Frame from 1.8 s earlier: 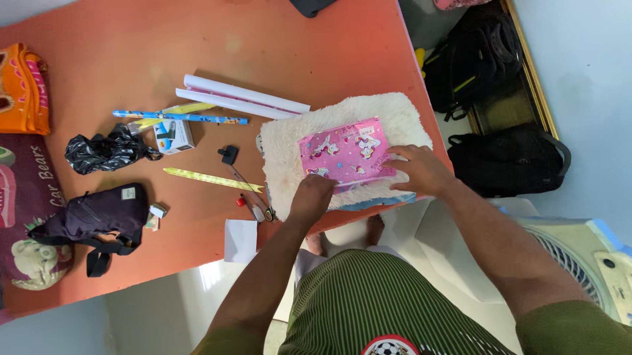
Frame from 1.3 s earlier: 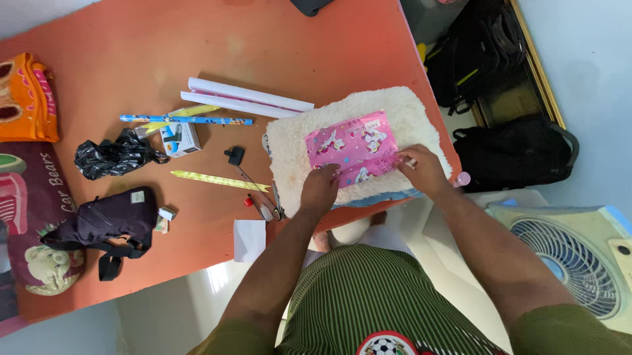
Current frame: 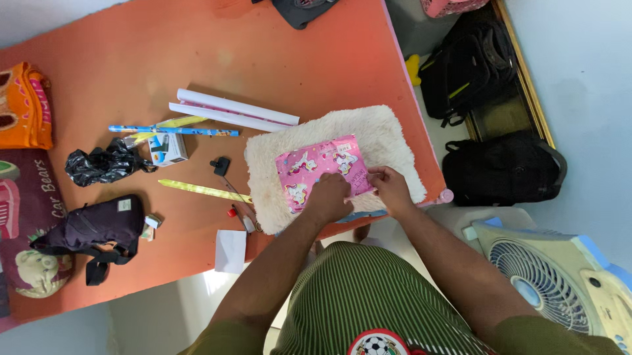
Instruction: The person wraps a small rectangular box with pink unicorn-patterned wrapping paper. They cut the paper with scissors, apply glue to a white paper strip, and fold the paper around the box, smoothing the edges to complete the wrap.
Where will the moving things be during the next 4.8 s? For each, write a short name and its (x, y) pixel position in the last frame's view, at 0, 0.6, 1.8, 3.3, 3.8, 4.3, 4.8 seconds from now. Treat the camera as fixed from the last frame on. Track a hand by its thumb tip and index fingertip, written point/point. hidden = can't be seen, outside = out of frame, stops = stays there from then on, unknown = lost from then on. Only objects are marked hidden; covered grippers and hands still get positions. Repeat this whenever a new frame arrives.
left hand: (348, 206)/(345, 196) (361, 217)/(357, 188) (356, 214)/(357, 184) (352, 175)/(339, 144) (282, 163)/(273, 163) (284, 163)/(272, 153) (283, 164)/(279, 163)
right hand: (370, 179)/(368, 174) (371, 185)/(369, 176) (373, 196)/(369, 188) (355, 148)/(352, 149) (352, 138)/(350, 140) (338, 145)/(334, 129) (301, 156)/(295, 143)

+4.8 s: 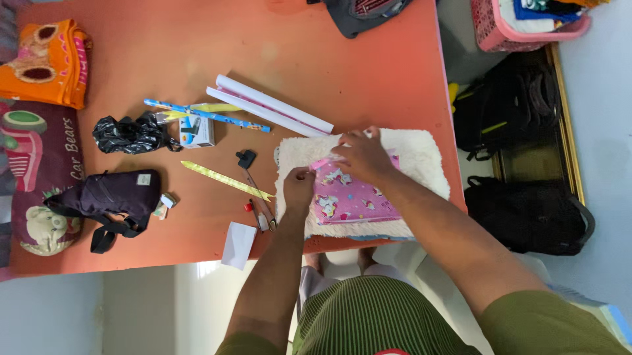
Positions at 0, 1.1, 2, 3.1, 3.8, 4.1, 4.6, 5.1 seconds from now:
left hand: (314, 170)/(310, 168) (315, 172)/(316, 173) (312, 166)/(313, 169) (310, 182)/(306, 171) (306, 201)/(311, 191) (312, 190)/(310, 181) (317, 177)/(313, 172) (317, 177)/(314, 171)
right hand: (338, 167)/(334, 153) (317, 160)/(316, 161) (326, 197)/(323, 171) (381, 188)/(395, 167) (397, 192)/(400, 176) (397, 179)/(400, 164) (395, 157)/(392, 157) (395, 152)/(396, 152)

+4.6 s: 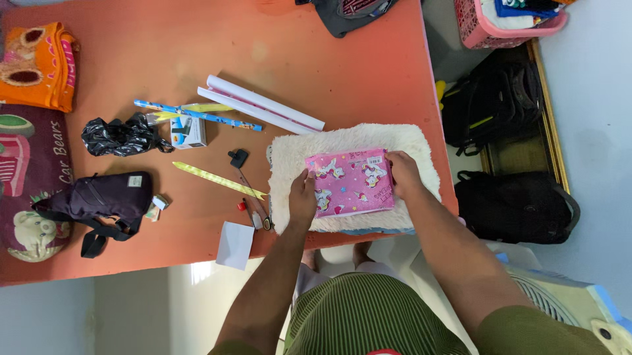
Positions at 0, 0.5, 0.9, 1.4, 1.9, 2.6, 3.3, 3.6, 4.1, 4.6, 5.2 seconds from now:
box wrapped in pink unicorn paper: (351, 182) (350, 180) (347, 180) (350, 184) (353, 182) (351, 188) (355, 195) (357, 193) (351, 193) (349, 188) (350, 183)
left hand: (311, 175)/(307, 170) (311, 175)/(308, 170) (313, 176)/(307, 170) (311, 168)/(316, 174) (320, 179)/(298, 154) (314, 175)/(321, 165) (308, 195)/(325, 177) (357, 217)/(356, 181) (331, 212)/(333, 184) (324, 223)/(329, 212) (328, 218)/(327, 207)
right hand: (388, 154)/(385, 154) (388, 149)/(389, 149) (378, 169)/(385, 154) (387, 165)/(383, 156) (386, 155)/(396, 120) (381, 165)/(369, 163) (389, 190)/(369, 174) (387, 192)/(365, 179) (398, 193)/(374, 176) (394, 222)/(389, 209) (386, 222)/(383, 204)

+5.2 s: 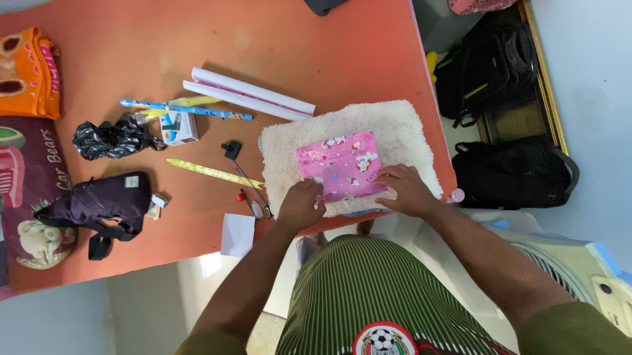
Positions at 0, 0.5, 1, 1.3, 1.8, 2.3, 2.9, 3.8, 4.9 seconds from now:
left hand: (322, 203)/(321, 192) (336, 206)/(339, 202) (334, 199)/(333, 198) (325, 195)/(322, 194) (322, 188)/(317, 185) (313, 189)/(292, 181) (308, 188)/(305, 178) (307, 205)/(305, 200) (308, 196)/(306, 187)
right hand: (380, 202)/(376, 184) (383, 198)/(374, 197) (377, 195)/(372, 190) (373, 189)/(374, 183) (369, 179)/(374, 173) (366, 175)/(380, 155) (372, 168)/(374, 165) (376, 177)/(381, 169) (377, 175)/(380, 167)

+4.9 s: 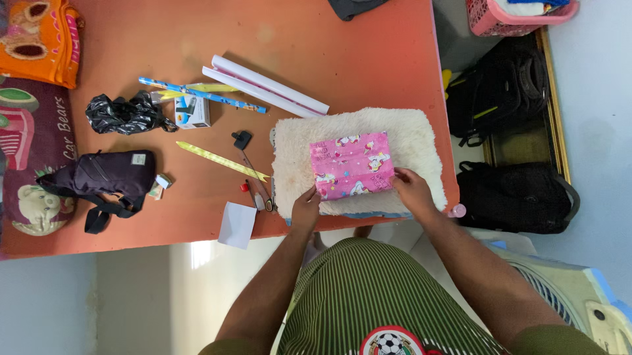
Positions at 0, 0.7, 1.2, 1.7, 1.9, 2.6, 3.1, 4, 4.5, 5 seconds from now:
box wrapped in pink unicorn paper: (353, 166) (358, 142) (357, 152) (355, 159) (355, 135) (362, 149) (385, 154) (360, 177) (365, 178) (367, 156)
left hand: (319, 192)/(317, 184) (344, 164)/(306, 130) (328, 132)/(304, 103) (339, 147)/(316, 118) (324, 143)/(321, 124) (307, 152)/(331, 140) (349, 156)/(343, 124) (337, 171)/(324, 150) (353, 179)/(315, 148) (351, 181)/(326, 137)
right hand: (390, 179)/(393, 172) (382, 184)/(384, 175) (382, 165)/(383, 136) (377, 158)/(377, 141) (369, 172)/(388, 137) (372, 192)/(368, 159) (408, 185)/(405, 149) (380, 158)/(373, 150) (382, 164)/(372, 156) (377, 172)/(373, 156)

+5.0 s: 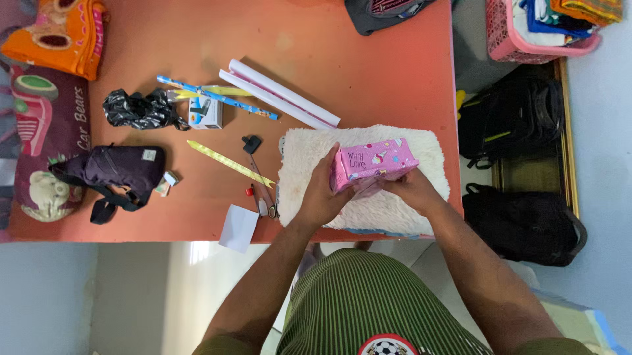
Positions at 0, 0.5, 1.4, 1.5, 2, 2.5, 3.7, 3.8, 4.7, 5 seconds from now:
box wrapped in pink unicorn paper: (372, 166) (382, 168) (378, 171) (377, 172) (372, 174) (367, 169) (378, 162) (378, 162) (388, 164) (388, 172)
small pale pink stapler: (263, 206) (263, 206) (263, 206) (263, 206) (263, 206) (264, 205) (310, 190) (317, 190) (350, 165) (347, 168)
left hand: (355, 189)/(334, 143) (353, 186)/(338, 148) (335, 172)/(339, 165) (333, 174)/(339, 168) (321, 185)/(322, 178) (271, 215)/(271, 218) (314, 191)/(312, 188) (326, 192)/(326, 188) (348, 172)/(352, 167) (349, 172)/(355, 172)
right hand: (382, 182)/(379, 166) (386, 185)/(402, 148) (372, 210)/(376, 189) (371, 211)/(373, 187) (367, 213)/(362, 183) (328, 213)/(332, 186) (321, 212)/(319, 186) (328, 207)/(324, 183) (354, 175)/(359, 161) (351, 174)/(355, 158)

